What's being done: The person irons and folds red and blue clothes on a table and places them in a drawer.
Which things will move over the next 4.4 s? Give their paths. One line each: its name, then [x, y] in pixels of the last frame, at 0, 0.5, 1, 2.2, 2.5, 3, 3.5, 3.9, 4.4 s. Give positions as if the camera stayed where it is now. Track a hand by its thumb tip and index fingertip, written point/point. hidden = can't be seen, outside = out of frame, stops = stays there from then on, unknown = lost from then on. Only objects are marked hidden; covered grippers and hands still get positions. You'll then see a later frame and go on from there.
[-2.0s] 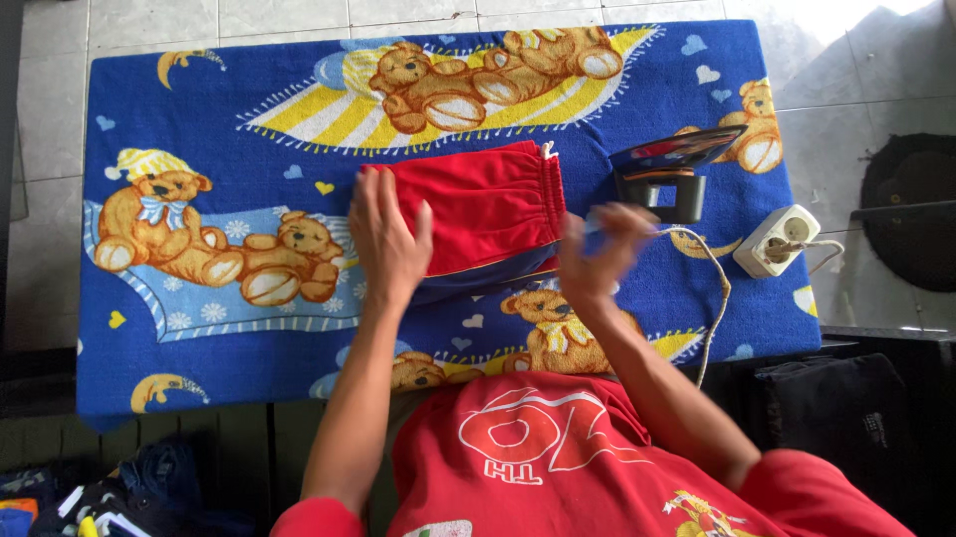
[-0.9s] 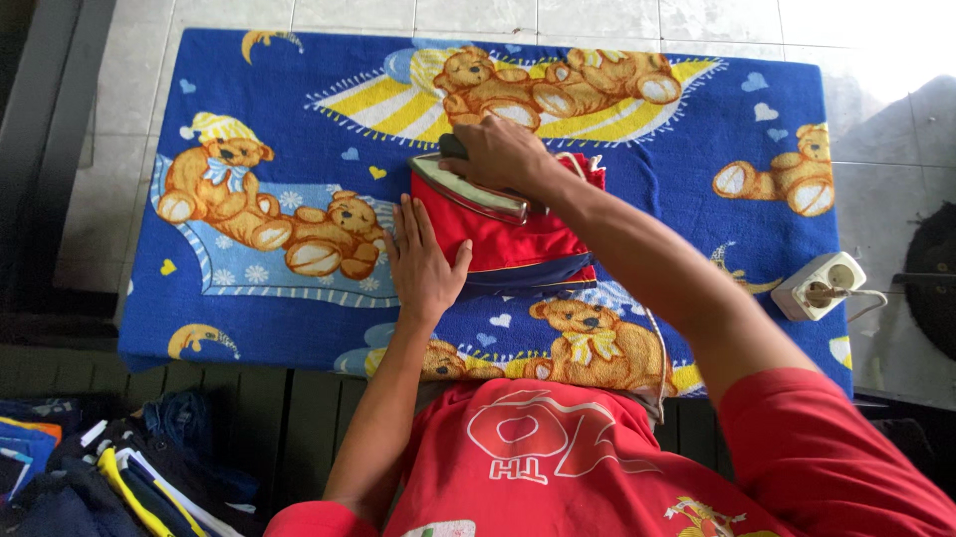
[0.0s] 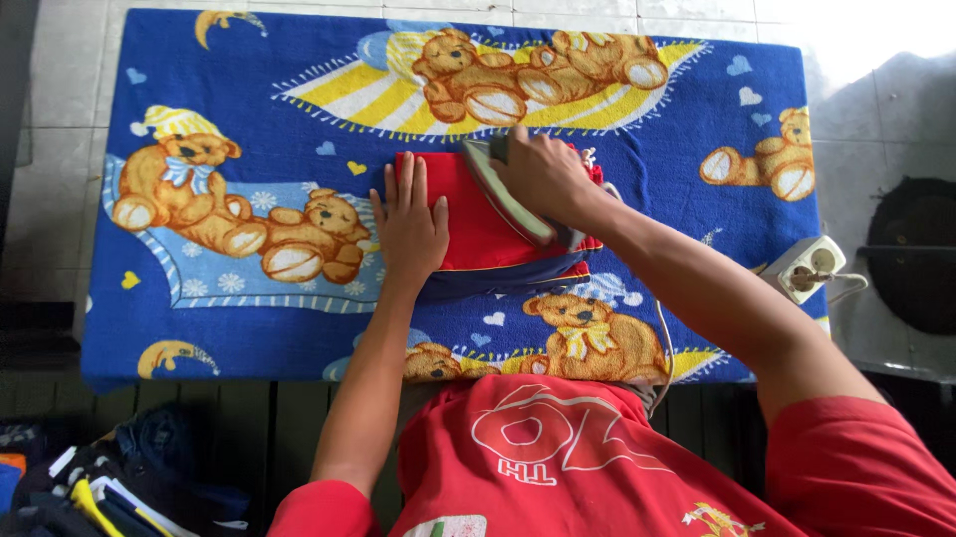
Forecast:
electric clothes iron: [520, 194] [534, 183] [561, 170] [486, 208] [458, 216] [449, 238] [455, 269] [481, 291] [494, 299]
left hand: [443, 200]/[417, 159] [451, 197]/[414, 155] [450, 198]/[411, 156] [428, 161]/[398, 107] [427, 163]/[400, 110] [425, 160]/[399, 107] [428, 162]/[401, 110] [422, 164]/[395, 113] [419, 165]/[387, 121]
right hand: [491, 160]/[521, 145] [506, 140]/[540, 131] [539, 127]/[574, 117] [465, 221]/[481, 188] [431, 230]/[446, 200] [419, 254]/[428, 221] [426, 288]/[435, 253] [458, 316]/[457, 279] [472, 305]/[484, 280]

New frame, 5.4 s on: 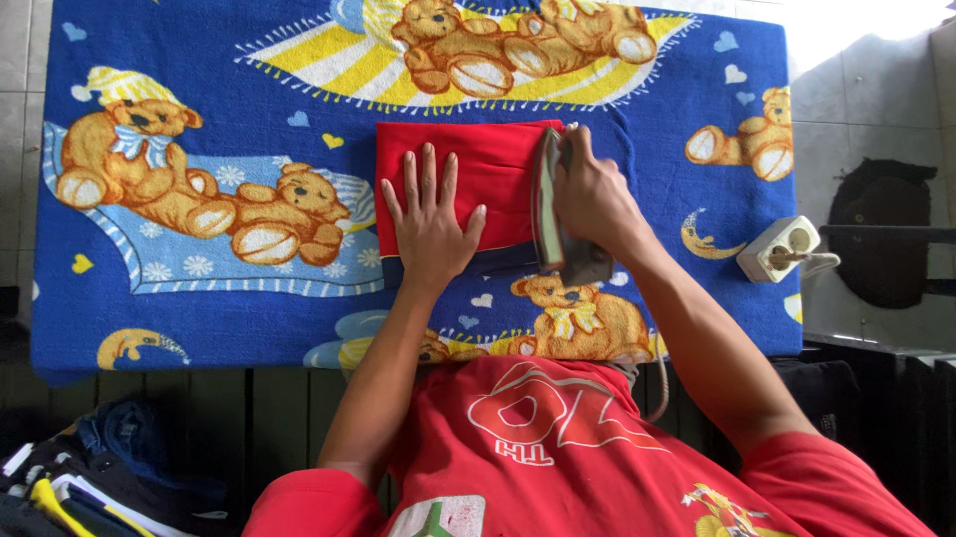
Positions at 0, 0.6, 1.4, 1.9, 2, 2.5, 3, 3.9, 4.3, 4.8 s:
electric clothes iron: [568, 204] [578, 190] [580, 210] [540, 196] [538, 202] [521, 194] [490, 206] [474, 215] [468, 206] [442, 195]
left hand: [481, 207]/[449, 151] [483, 209]/[451, 155] [481, 214]/[453, 160] [474, 220]/[454, 164] [474, 219]/[453, 162] [468, 220]/[451, 163] [433, 214]/[414, 166] [408, 204]/[383, 163] [398, 200]/[377, 165] [376, 205]/[364, 172]
right hand: [556, 162]/[567, 139] [572, 135]/[585, 117] [573, 175]/[581, 145] [520, 164]/[523, 127] [519, 173]/[524, 136] [500, 164]/[510, 125] [472, 175]/[476, 133] [459, 192]/[454, 152] [444, 180]/[437, 142] [417, 173]/[408, 135]

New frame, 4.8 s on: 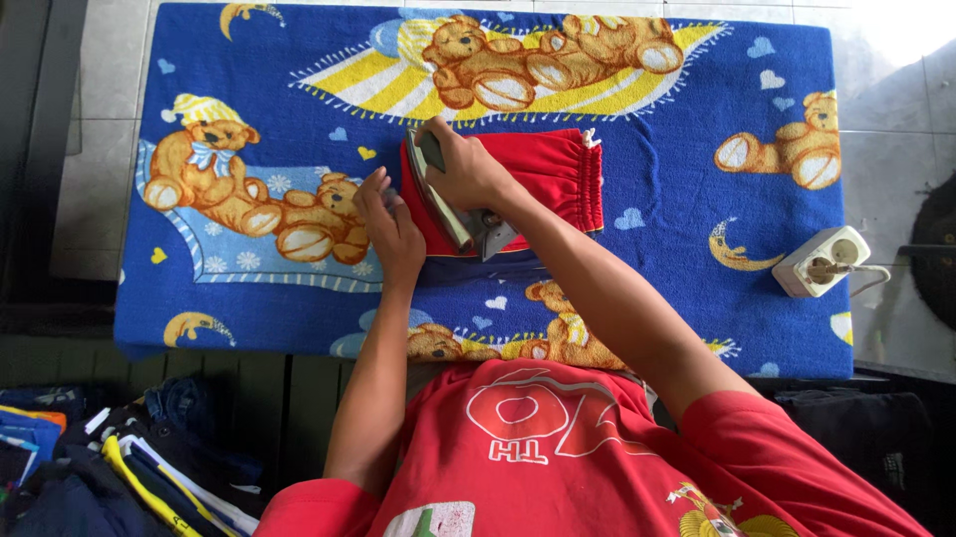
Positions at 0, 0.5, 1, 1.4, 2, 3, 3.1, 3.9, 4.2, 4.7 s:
red and blue shorts: [500, 206] [500, 206] [500, 206] [500, 206] [500, 206] [515, 198] [518, 199] [771, 239] outside outside
electric clothes iron: [453, 189] [437, 197] [452, 238] [478, 264] [602, 207] [686, 116] [693, 92] [708, 92] stops
left hand: [393, 200]/[382, 169] [368, 207]/[359, 183] [283, 232]/[302, 218] [348, 200]/[361, 186] [484, 208]/[461, 159] [435, 177]/[402, 169] [441, 178]/[429, 179] [610, 185]/[613, 158] [786, 359]/[801, 306] [903, 419]/[903, 339]
right hand: [431, 170]/[422, 135] [408, 176]/[411, 143] [417, 248]/[423, 211] [443, 263]/[456, 228] [602, 169]/[618, 148] [711, 94]/[748, 78] [729, 65]/[765, 49] [769, 184]/[809, 180] [852, 326]/[730, 276] outside

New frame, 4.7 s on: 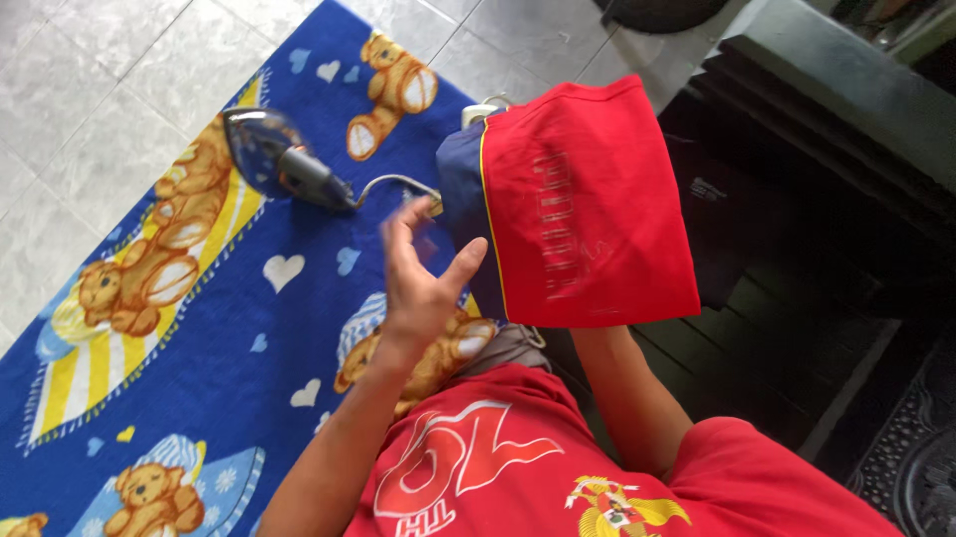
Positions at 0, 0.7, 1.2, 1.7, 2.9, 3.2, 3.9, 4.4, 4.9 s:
red and blue shorts: [575, 209] [661, 242] [720, 152] [705, 160] [670, 182] [671, 182] [672, 176] [683, 157] [682, 160]
left hand: [482, 238]/[432, 193] [595, 253]/[600, 231] [611, 194]/[595, 153] [597, 211]/[593, 180] [586, 229]/[575, 201] [584, 232]/[568, 206] [585, 221]/[571, 201] [595, 192]/[616, 188] [595, 191]/[621, 182]
right hand: [644, 199]/[557, 148] [708, 239]/[692, 214] [752, 183]/[760, 175] [732, 209]/[757, 215] [715, 195]/[737, 205] [719, 180]/[748, 184] [676, 264]/[697, 290] [732, 232]/[694, 228] [719, 223]/[708, 210]

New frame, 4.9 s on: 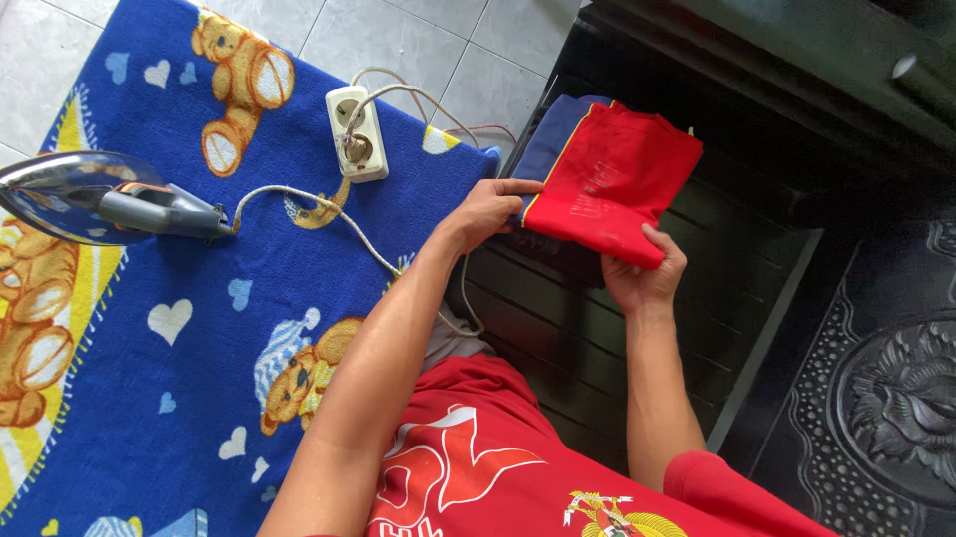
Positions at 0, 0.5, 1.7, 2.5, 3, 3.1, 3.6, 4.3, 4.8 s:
red and blue shorts: [605, 179] [602, 186] [581, 183] [593, 175] [588, 186] [593, 186] [583, 180] [590, 176] [591, 173]
left hand: [519, 209]/[545, 189] [523, 211]/[540, 166] [512, 214]/[526, 163] [505, 225]/[535, 181] [519, 224]/[523, 211] [523, 213]/[522, 204] [518, 223]/[518, 211] [512, 218]/[518, 196] [516, 219]/[521, 197]
right hand: [653, 223]/[640, 206] [643, 184]/[646, 152] [622, 166]/[614, 154] [649, 154]/[657, 148] [634, 173]/[649, 167] [640, 172]/[657, 160] [581, 169]/[628, 129] [619, 237]/[658, 242] [619, 254]/[647, 235]

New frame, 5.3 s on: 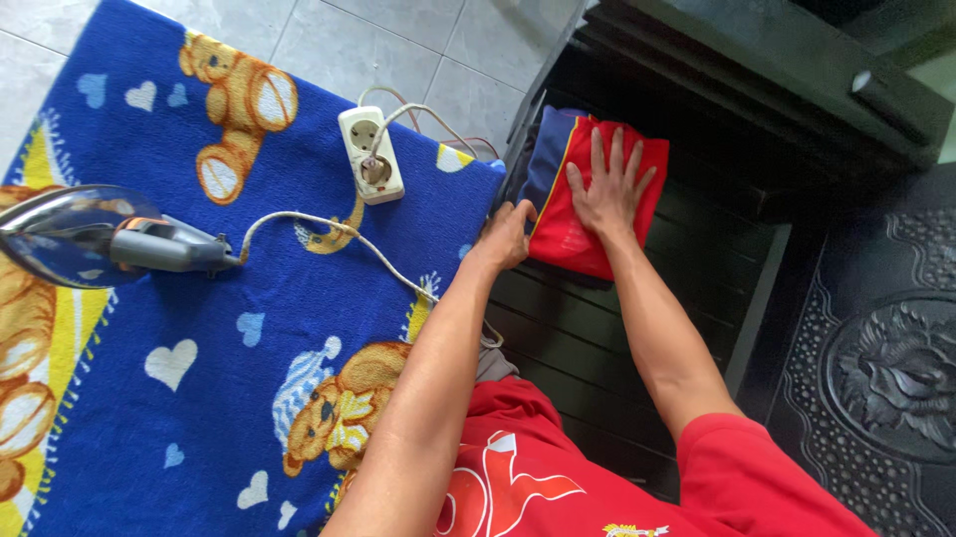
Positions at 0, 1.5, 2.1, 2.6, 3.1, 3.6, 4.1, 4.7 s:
electric clothes iron: [113, 239] [113, 239] [113, 239] [113, 239] [113, 239] [113, 239] [42, 225] [92, 157]
folded navy garment with round white logo: hidden outside outside outside outside [46, 523] stops
left hand: [526, 238]/[531, 215] outside outside outside outside outside [148, 376]/[31, 369] [206, 294]/[104, 289]
right hand: [568, 167]/[598, 128] outside outside outside outside [151, 375]/[139, 348] [5, 265]/[38, 238] [52, 173]/[84, 160]

